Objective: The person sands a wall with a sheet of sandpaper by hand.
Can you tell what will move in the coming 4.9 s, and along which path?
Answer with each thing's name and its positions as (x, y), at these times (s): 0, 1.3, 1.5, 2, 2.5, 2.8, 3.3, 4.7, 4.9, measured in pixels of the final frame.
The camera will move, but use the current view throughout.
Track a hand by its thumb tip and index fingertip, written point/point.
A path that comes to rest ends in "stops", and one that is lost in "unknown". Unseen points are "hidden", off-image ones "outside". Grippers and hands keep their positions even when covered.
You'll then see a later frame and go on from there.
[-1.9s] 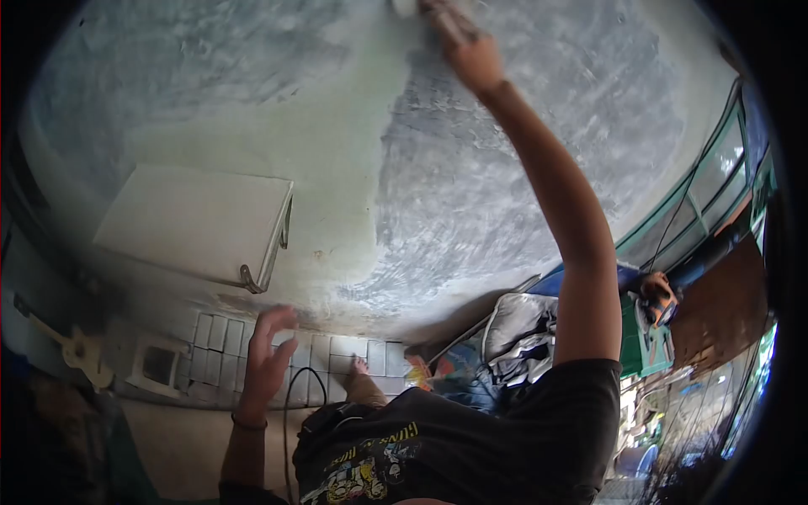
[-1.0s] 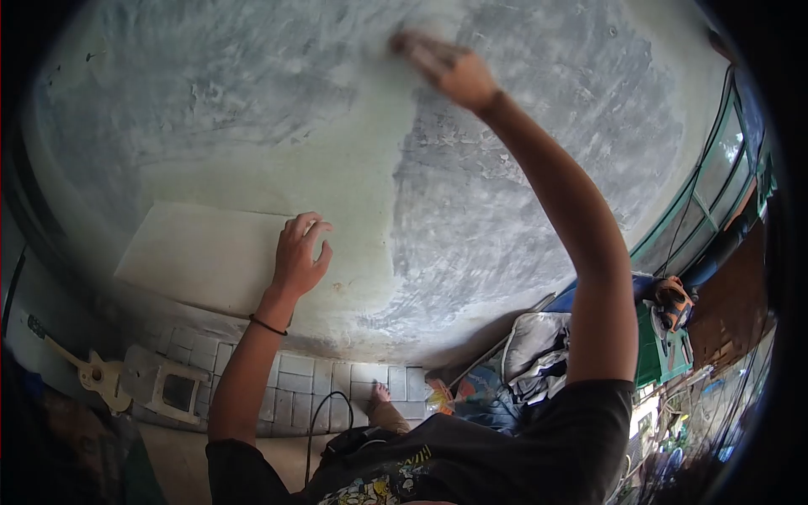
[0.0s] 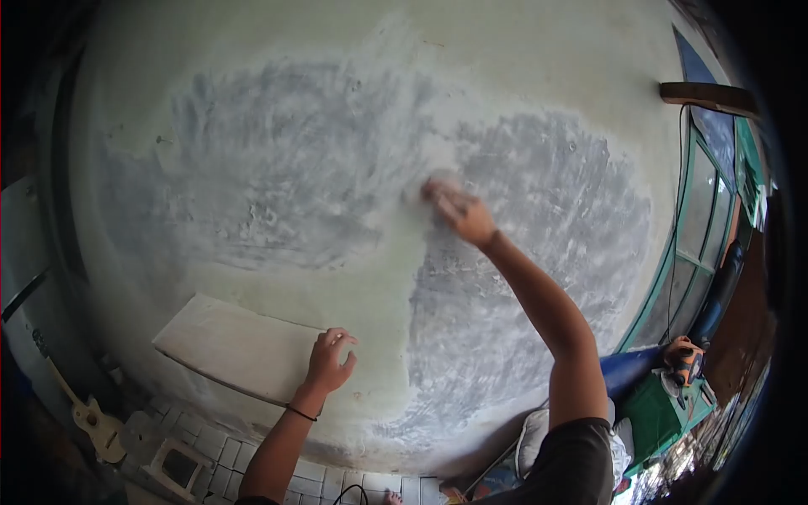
sheet of sandpaper: (437, 188) (407, 244) (410, 229) (410, 231) (415, 201) (419, 195) (415, 220) (425, 198) (421, 212)
right hand: (433, 222)/(423, 210) (414, 259)/(406, 250) (417, 240)/(408, 229) (420, 240)/(408, 230) (422, 228)/(410, 217) (423, 228)/(413, 216) (421, 237)/(415, 222) (431, 217)/(423, 202) (425, 225)/(417, 210)

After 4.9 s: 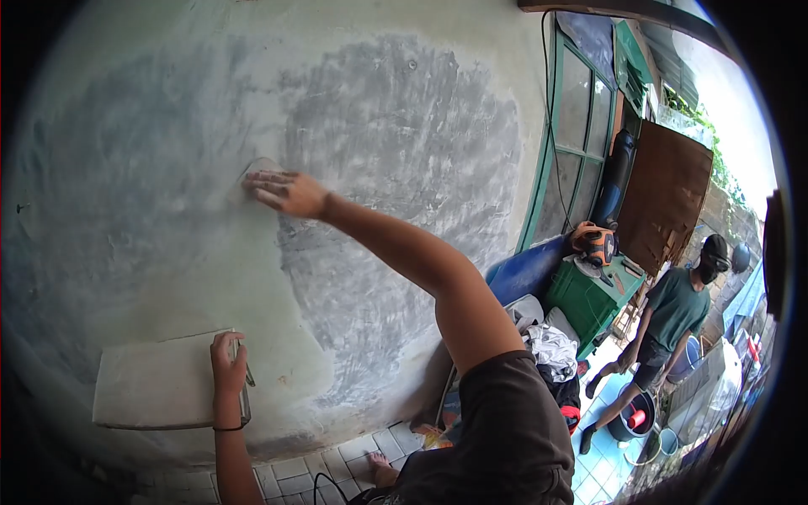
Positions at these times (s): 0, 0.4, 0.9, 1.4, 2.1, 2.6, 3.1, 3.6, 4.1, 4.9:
sheet of sandpaper: (260, 177) (269, 139) (276, 126) (259, 148) (249, 150) (265, 88) (262, 151) (298, 42) (292, 67) (252, 57)
right hand: (268, 189)/(255, 176) (278, 167)/(263, 152) (274, 158)/(268, 147) (269, 159)/(250, 148) (266, 167)/(252, 163) (266, 116)/(252, 105) (274, 155)/(259, 141) (302, 74)/(281, 54) (304, 78)/(293, 57) (258, 70)/(244, 52)

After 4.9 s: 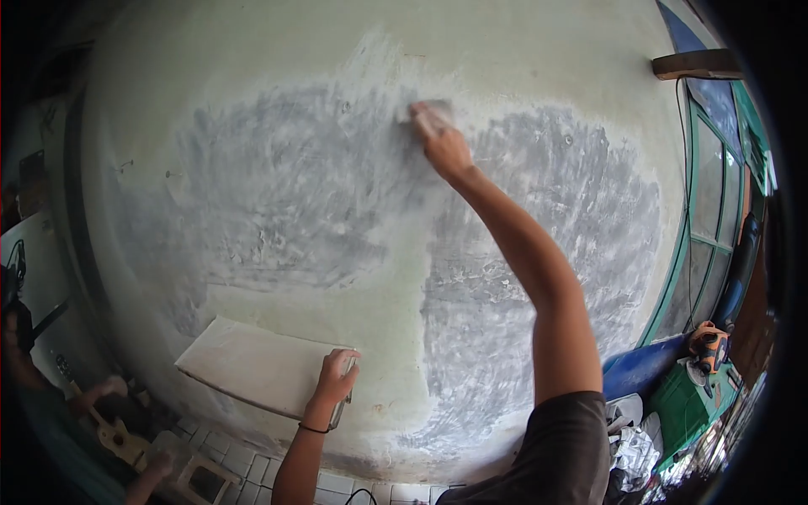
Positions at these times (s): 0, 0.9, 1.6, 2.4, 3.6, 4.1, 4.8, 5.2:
sheet of sandpaper: (425, 114) (373, 249) (427, 188) (443, 177) (440, 169) (437, 163) (420, 199) (405, 214)
left hand: (355, 365)/(357, 354) (347, 376)/(359, 358) (346, 377)/(360, 362) (350, 377)/(364, 365) (340, 389)/(348, 374) (341, 391)/(345, 377) (335, 387)/(339, 377) (332, 389)/(333, 378)
right hand: (431, 127)/(418, 107) (384, 264)/(372, 255) (426, 213)/(414, 201) (447, 195)/(437, 178) (435, 198)/(425, 186) (437, 197)/(425, 184) (424, 229)/(410, 218) (410, 226)/(393, 215)

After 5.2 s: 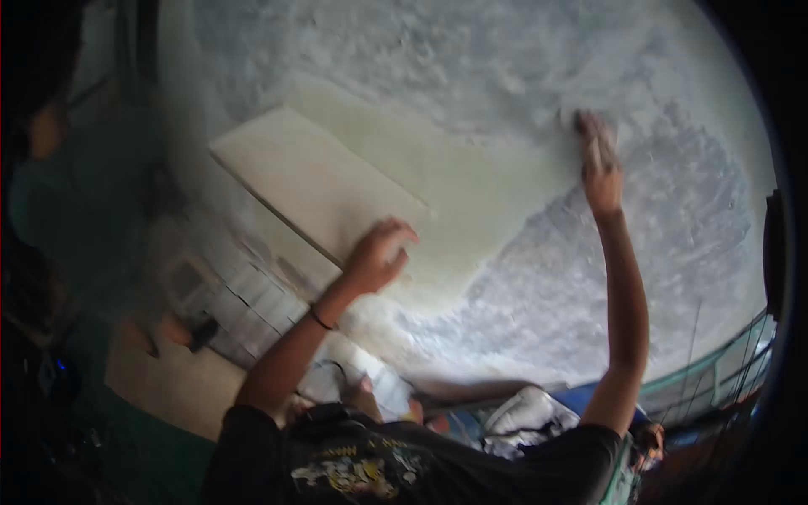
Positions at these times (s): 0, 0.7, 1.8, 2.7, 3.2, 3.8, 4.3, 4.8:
sheet of sandpaper: (593, 128) (572, 111) (574, 133) (619, 112) (624, 108) (565, 128) (587, 125) (611, 135)
left hand: (402, 253)/(411, 242) (383, 243)/(396, 233) (385, 247)/(395, 232) (382, 247)/(391, 232) (386, 246)/(396, 232) (384, 247)/(393, 232) (381, 244)/(392, 232) (387, 250)/(397, 238)
right hand: (588, 142)/(582, 119) (569, 135)/(558, 115) (566, 151)/(563, 136) (611, 124)/(610, 108) (618, 118)/(619, 106) (552, 150)/(547, 127) (574, 139)/(568, 120) (592, 150)/(601, 125)

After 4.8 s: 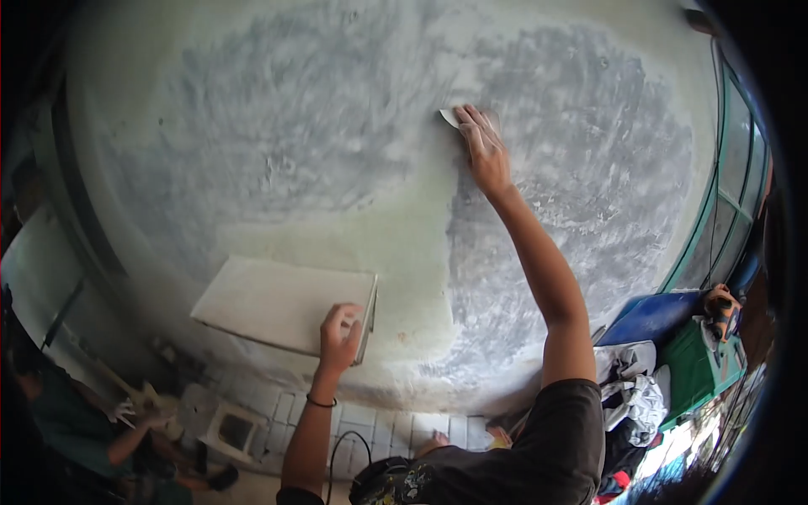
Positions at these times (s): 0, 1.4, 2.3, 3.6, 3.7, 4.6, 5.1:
sheet of sandpaper: (467, 119) (424, 171) (396, 197) (405, 47) (408, 58) (411, 111) (410, 127)
right hand: (463, 143)/(452, 120) (441, 185)/(421, 162) (405, 213)/(394, 208) (421, 58)/(393, 43) (415, 68)/(394, 58) (417, 119)/(404, 113) (415, 136)/(401, 130)

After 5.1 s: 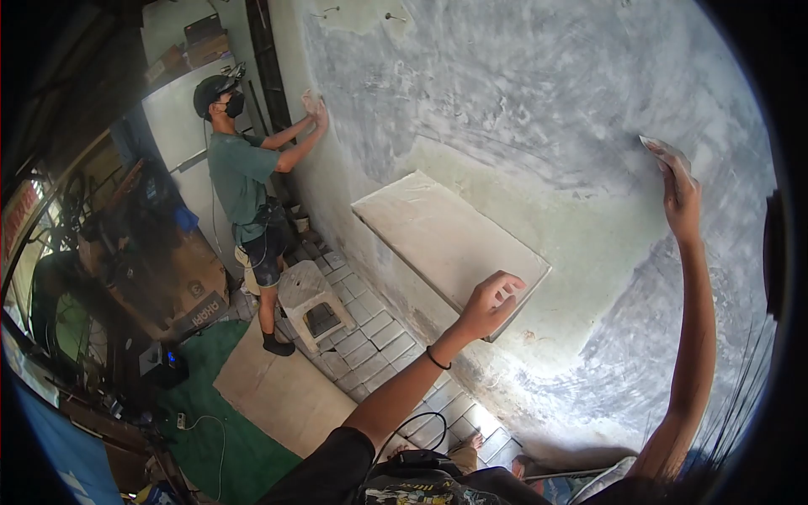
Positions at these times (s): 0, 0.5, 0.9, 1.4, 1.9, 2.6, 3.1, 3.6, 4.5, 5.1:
sheet of sandpaper: (664, 150) (661, 172) (656, 194) (671, 182) (681, 172) (671, 189) (685, 163) (690, 169) (695, 172) (697, 182)
right hand: (665, 163)/(656, 148) (658, 183)/(651, 167) (649, 208)/(643, 189) (668, 199)/(656, 176) (670, 197)/(660, 180) (669, 203)/(660, 185) (679, 204)/(666, 184) (682, 197)/(668, 174) (686, 198)/(675, 170) (683, 208)/(676, 181)

